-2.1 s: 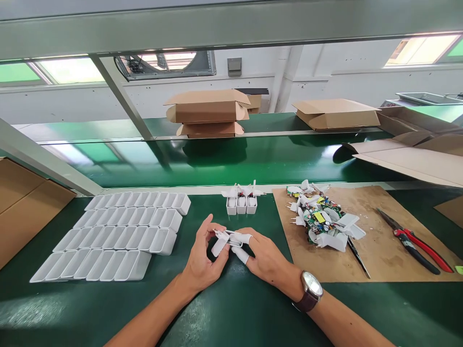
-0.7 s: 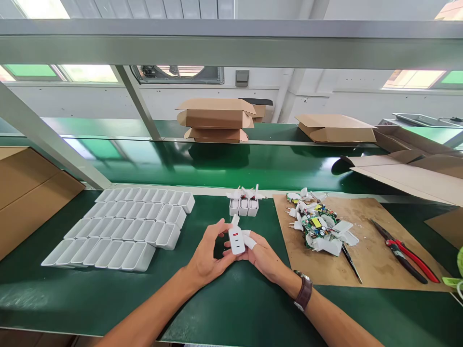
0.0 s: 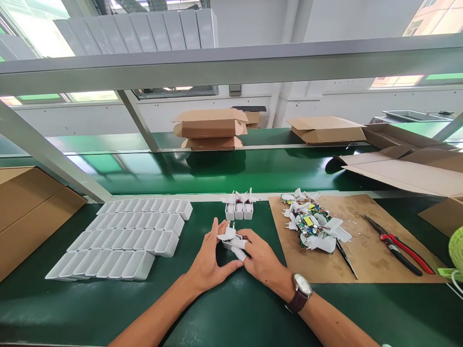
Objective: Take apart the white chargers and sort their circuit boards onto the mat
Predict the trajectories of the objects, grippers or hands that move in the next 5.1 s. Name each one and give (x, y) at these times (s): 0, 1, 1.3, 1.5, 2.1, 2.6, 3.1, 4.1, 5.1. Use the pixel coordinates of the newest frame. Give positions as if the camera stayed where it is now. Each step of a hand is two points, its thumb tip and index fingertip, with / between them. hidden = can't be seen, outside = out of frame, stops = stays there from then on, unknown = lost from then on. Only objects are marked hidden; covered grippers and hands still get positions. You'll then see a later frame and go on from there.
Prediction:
white charger with plug cap: (231, 240) (234, 244) (233, 244) (233, 244) (234, 244) (231, 243) (212, 216) (222, 211) (222, 211)
white charger shell: (185, 209) (185, 209) (185, 209) (185, 209) (185, 209) (185, 209) (185, 209) (215, 226) (217, 241)
left hand: (238, 261)/(216, 220) (231, 254)/(221, 228) (230, 252)/(219, 226) (230, 253)/(218, 226) (229, 253)/(219, 227) (228, 252)/(221, 226) (216, 221)/(203, 202) (214, 226)/(208, 231) (223, 248)/(222, 229)
right hand: (242, 248)/(230, 244) (236, 238)/(230, 237) (235, 238)/(230, 237) (235, 237)/(230, 238) (236, 240)/(231, 237) (236, 239)/(231, 235) (250, 224)/(252, 210) (286, 226)/(279, 214) (247, 256)/(240, 231)

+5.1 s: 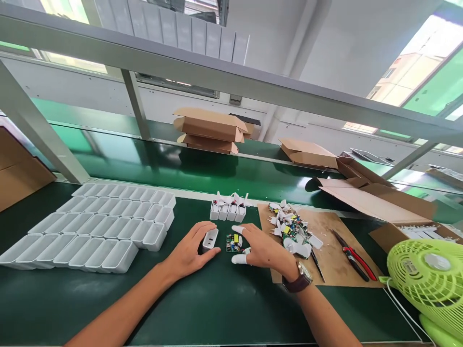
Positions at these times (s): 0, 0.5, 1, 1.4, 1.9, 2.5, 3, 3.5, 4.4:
white charger shell: (210, 238) (212, 237) (212, 235) (217, 239) (217, 238) (217, 239) (216, 239) (228, 244) (225, 239)
green circuit board with plug cap: (235, 244) (234, 244) (237, 232) (232, 238) (229, 239) (227, 238) (228, 238) (225, 245) (224, 239)
left hand: (215, 246)/(216, 227) (215, 247)/(213, 223) (206, 236)/(209, 219) (215, 247)/(217, 223) (214, 246)/(220, 223) (214, 246)/(221, 223) (214, 247)/(219, 225) (219, 255)/(225, 226) (216, 244)/(209, 214)
right hand: (235, 256)/(231, 232) (245, 250)/(237, 241) (249, 242)/(240, 225) (242, 249)/(238, 231) (243, 253)/(233, 233) (243, 255)/(231, 235) (243, 254)/(232, 234) (235, 253)/(232, 236) (232, 250)/(221, 243)

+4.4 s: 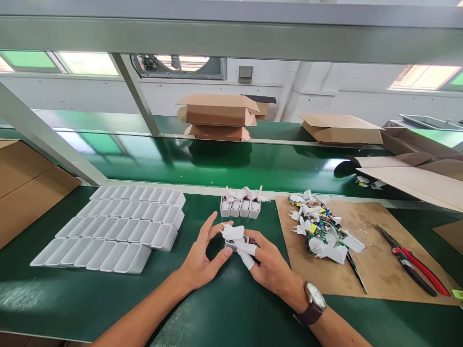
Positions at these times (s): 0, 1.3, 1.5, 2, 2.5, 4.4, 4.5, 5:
white charger shell: (234, 242) (240, 242) (239, 243) (243, 255) (243, 254) (186, 176) stops
green circuit board with plug cap: (367, 183) (367, 183) (367, 183) (367, 183) (367, 183) (293, 176) (291, 178) (245, 211)
left hand: (227, 246)/(216, 213) (220, 237)/(222, 221) (221, 236)/(220, 219) (234, 256)/(228, 227) (235, 259)/(229, 228) (238, 247)/(243, 224) (239, 250)/(246, 228) (220, 239)/(228, 224)
right hand: (245, 251)/(232, 244) (242, 252)/(235, 242) (241, 251)/(232, 241) (243, 240)/(231, 239) (242, 241)/(231, 239) (282, 178)/(285, 172) (283, 177)/(286, 172) (253, 200)/(246, 203)

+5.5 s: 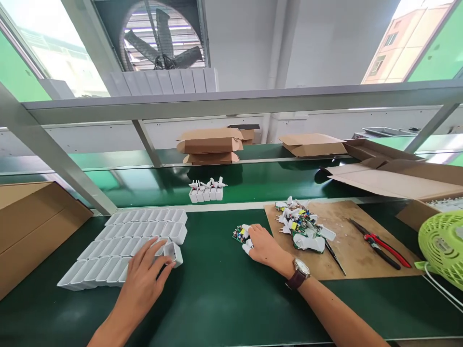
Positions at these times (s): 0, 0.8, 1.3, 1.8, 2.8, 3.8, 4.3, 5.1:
white charger shell: (173, 254) (227, 233) (227, 231) (228, 239) stops
green circuit board with plug cap: (242, 234) (245, 234) (244, 228) (240, 229) (237, 222) stops
left hand: (169, 259)/(170, 261) (231, 243)/(227, 217) (230, 238)/(223, 216) (234, 248)/(227, 225) (229, 243)/(231, 226) (229, 242)/(232, 226) (232, 244)/(232, 228) (233, 244)/(233, 228)
right hand: (247, 244)/(244, 237) (252, 243)/(243, 235) (253, 243)/(243, 230) (252, 242)/(243, 226) (250, 243)/(241, 224) (249, 243)/(241, 226) (248, 243)/(241, 222) (250, 244)/(240, 226)

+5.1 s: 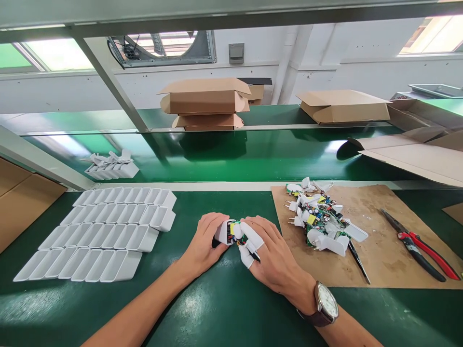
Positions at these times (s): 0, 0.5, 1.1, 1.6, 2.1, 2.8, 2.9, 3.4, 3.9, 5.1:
white charger shell: (224, 232) (234, 238) (226, 225) (229, 229) (231, 234) (230, 231) (230, 230) (229, 230) (232, 230) (228, 222)
left hand: (229, 237)/(229, 219) (233, 249)/(238, 223) (223, 229)/(219, 203) (228, 239)/(208, 204) (229, 241)/(226, 215) (218, 237)/(224, 217) (219, 238)/(223, 217) (218, 236)/(222, 216) (230, 241)/(219, 216) (225, 232)/(220, 209)
right hand: (250, 243)/(238, 223) (239, 254)/(238, 224) (232, 241)/(222, 230) (241, 238)/(223, 234) (241, 239)/(226, 232) (236, 238)/(229, 227) (237, 238)/(231, 224) (236, 239)/(225, 228) (236, 228)/(227, 223) (239, 229)/(232, 215)

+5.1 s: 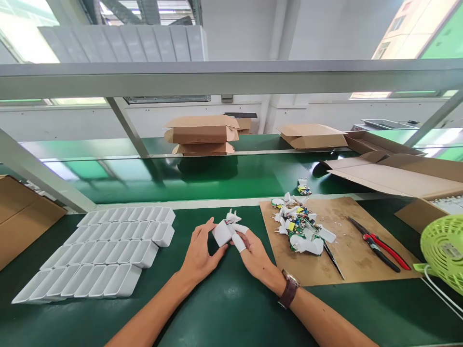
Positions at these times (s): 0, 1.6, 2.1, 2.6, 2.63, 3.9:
white charger shell: (224, 233) (243, 210) stops
white charger shell: (163, 234) (211, 230) (216, 235) (220, 240) (220, 240) (215, 236)
green circuit board with plug cap: (304, 188) (304, 188) (280, 180) (267, 175) (267, 173) (233, 242)
left hand: (221, 243)/(216, 222) (217, 239)/(210, 238) unknown

